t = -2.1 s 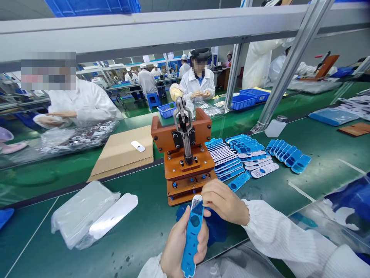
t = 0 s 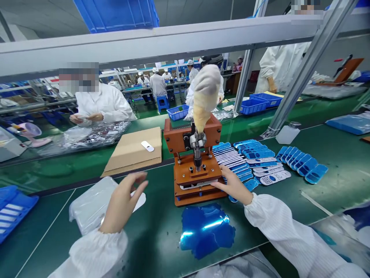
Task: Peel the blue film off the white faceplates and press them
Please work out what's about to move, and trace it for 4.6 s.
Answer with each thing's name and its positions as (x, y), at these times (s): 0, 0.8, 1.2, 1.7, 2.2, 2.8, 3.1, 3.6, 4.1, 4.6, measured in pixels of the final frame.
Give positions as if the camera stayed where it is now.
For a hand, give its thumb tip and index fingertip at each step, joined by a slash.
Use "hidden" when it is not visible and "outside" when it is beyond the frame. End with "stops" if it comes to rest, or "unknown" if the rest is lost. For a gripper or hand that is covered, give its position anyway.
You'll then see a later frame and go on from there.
white faceplate with dark display: (251, 185) (251, 185) (251, 185) (251, 185) (251, 185) (251, 185) (251, 185) (251, 185) (240, 194) (242, 197)
white oblong cover with hole: (139, 202) (179, 211) (199, 216) (200, 183) (198, 185) (198, 185) (198, 185) (201, 181) (166, 158) (138, 140)
blue protective film: (251, 185) (251, 185) (251, 185) (251, 185) (251, 185) (251, 185) (251, 185) (251, 185) (240, 194) (242, 197)
cloth-wrapped press lever: (206, 91) (206, 91) (206, 91) (206, 91) (206, 91) (206, 91) (207, 109) (190, 86) (189, 97) (189, 97)
right hand: (211, 182)/(209, 172) (227, 184)/(224, 181) (211, 220)/(205, 201) (211, 183)/(209, 173) (209, 183)/(207, 171) (232, 157)/(227, 152) (196, 130)/(188, 112) (192, 63)/(203, 30) (245, 197)/(238, 189) (244, 198)/(246, 198)

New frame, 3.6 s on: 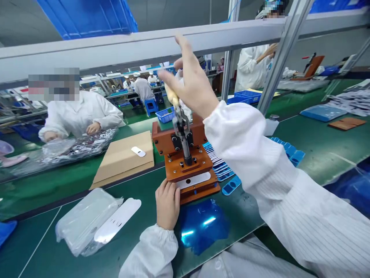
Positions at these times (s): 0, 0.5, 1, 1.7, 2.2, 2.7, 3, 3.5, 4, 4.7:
white faceplate with dark display: (232, 185) (232, 188) (234, 191) (197, 221) (198, 217) (196, 228) (193, 230) (171, 214) (163, 212) (199, 187)
white oblong cover with hole: (193, 181) (155, 162) (126, 147) stops
blue protective film: (232, 185) (232, 188) (234, 191) (197, 220) (198, 217) (195, 228) (193, 229) (185, 223) (207, 210) hidden
cloth-wrapped press lever: (172, 91) (172, 101) stops
right hand: (169, 71)/(177, 40) (237, 190)/(230, 184) (236, 191)/(238, 191) (192, 192)/(186, 195) (197, 185)/(194, 197) (200, 194)/(203, 199) (203, 199)/(204, 202) (208, 234)/(210, 242) (214, 213)/(213, 201) (216, 189)/(213, 182)

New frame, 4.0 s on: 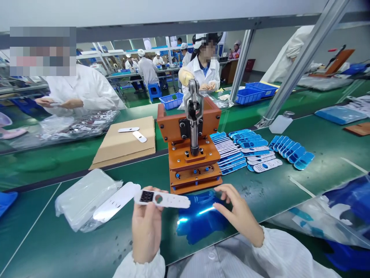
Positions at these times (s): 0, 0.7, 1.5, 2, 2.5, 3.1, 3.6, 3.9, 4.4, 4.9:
white faceplate with dark display: (162, 199) (202, 178) (194, 174) (195, 173) (195, 173) hidden hidden hidden hidden hidden
white oblong cover with hole: (116, 202) (118, 200) (120, 197) (119, 195) (152, 201) (196, 173) stops
cloth-wrapped press lever: (186, 76) (186, 76) (186, 76) (186, 76) (186, 76) (186, 76) (186, 76) (186, 76) (186, 76) (206, 159)
left hand: (152, 199)/(151, 189) (159, 112)/(166, 104) (126, 204)/(120, 200) (119, 202)/(113, 200) (150, 201)/(148, 206) (166, 180)/(166, 179) (173, 185)/(173, 177) (174, 187)/(177, 178) (172, 189)/(171, 177) (160, 187)/(163, 184)
right hand: (214, 205)/(213, 192) (218, 181)/(215, 174) (207, 171)/(205, 161) (217, 167)/(215, 162) (216, 190)/(211, 177) (212, 174)/(211, 166) (207, 173)/(204, 163) (206, 172)/(204, 161) (222, 166)/(217, 161) (171, 158)/(194, 163)

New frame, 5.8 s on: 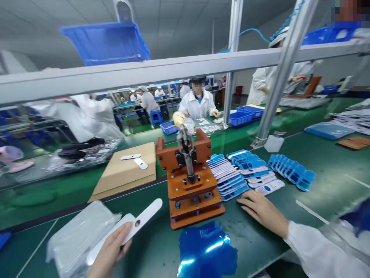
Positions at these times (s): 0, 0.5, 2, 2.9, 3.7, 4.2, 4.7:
white faceplate with dark display: (234, 194) (233, 193) (199, 235) (198, 253) (183, 242) (144, 238) (189, 255)
white oblong cover with hole: (142, 219) (129, 165) stops
blue protective film: hidden hidden (199, 232) (198, 253) (190, 251) (208, 240) hidden
left hand: (135, 218)/(135, 233) (148, 188)/(147, 187) (203, 233)/(207, 239) (199, 228)/(207, 250) (170, 221)/(181, 215) (128, 229)/(137, 217) (183, 235)/(185, 219)
right hand: (242, 203)/(237, 200) (237, 198)/(232, 194) (196, 209)/(187, 222) (201, 216)/(206, 221) (205, 252)/(207, 261) (220, 233)/(220, 233) (189, 228)/(183, 211)

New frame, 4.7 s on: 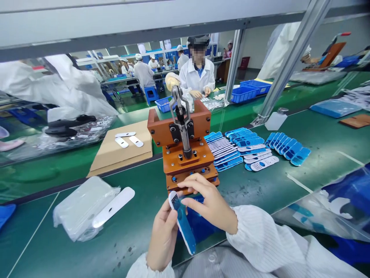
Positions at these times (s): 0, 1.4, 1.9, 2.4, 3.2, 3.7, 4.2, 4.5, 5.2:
white faceplate with dark display: (182, 222) (195, 198) (191, 177) (190, 177) (191, 176) (191, 176) hidden hidden hidden
white oblong cover with hole: (113, 207) (113, 207) (113, 207) (113, 207) (117, 203) (187, 212) (197, 179) (191, 177) (191, 176)
cloth-wrapped press lever: (173, 82) (173, 82) (172, 81) (180, 55) stops
left hand: (177, 206)/(179, 192) (188, 205)/(181, 190) (174, 79)/(182, 63) (124, 187)/(123, 182) (120, 205)/(117, 205) (190, 203)/(188, 211) (159, 188)/(161, 186) (171, 190)/(166, 176) (173, 191)/(174, 179)
right hand: (182, 201)/(177, 186) (214, 202)/(210, 189) (206, 175)/(204, 168) (203, 173)/(201, 166) (223, 171)/(220, 167) (205, 211)/(200, 195) (212, 180)/(211, 171) (204, 175)/(201, 165) (213, 179)/(208, 174)

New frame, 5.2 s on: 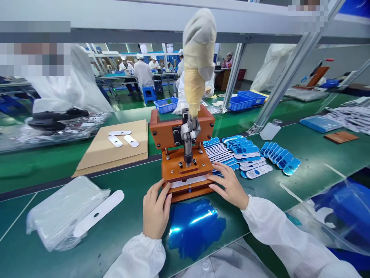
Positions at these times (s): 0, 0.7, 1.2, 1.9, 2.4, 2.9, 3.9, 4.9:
white faceplate with dark display: hidden hidden hidden (221, 175) (224, 179) (239, 190) (191, 223) (192, 241)
white oblong cover with hole: (189, 181) (189, 180) (189, 179) (113, 151) (104, 143) stops
cloth-wrapped press lever: (198, 54) (202, 171) (181, 87) stops
clear plastic bag of white covers: (64, 212) (64, 212) (64, 212) (64, 212) (75, 213) (97, 221) (89, 224) (89, 224)
left hand: (169, 197)/(171, 183) (150, 198)/(154, 193) (178, 186)/(179, 181) (118, 156)/(127, 160) (69, 187)/(58, 186) (85, 193)/(80, 189) (201, 219)/(200, 243) (191, 208)/(206, 219)
right hand: (211, 186)/(206, 180) (166, 176)/(188, 169) (215, 108)/(215, 95) (229, 179)/(223, 171) (232, 180)/(224, 174) (240, 199)/(232, 183) (191, 203)/(180, 217) (199, 202)/(202, 207)

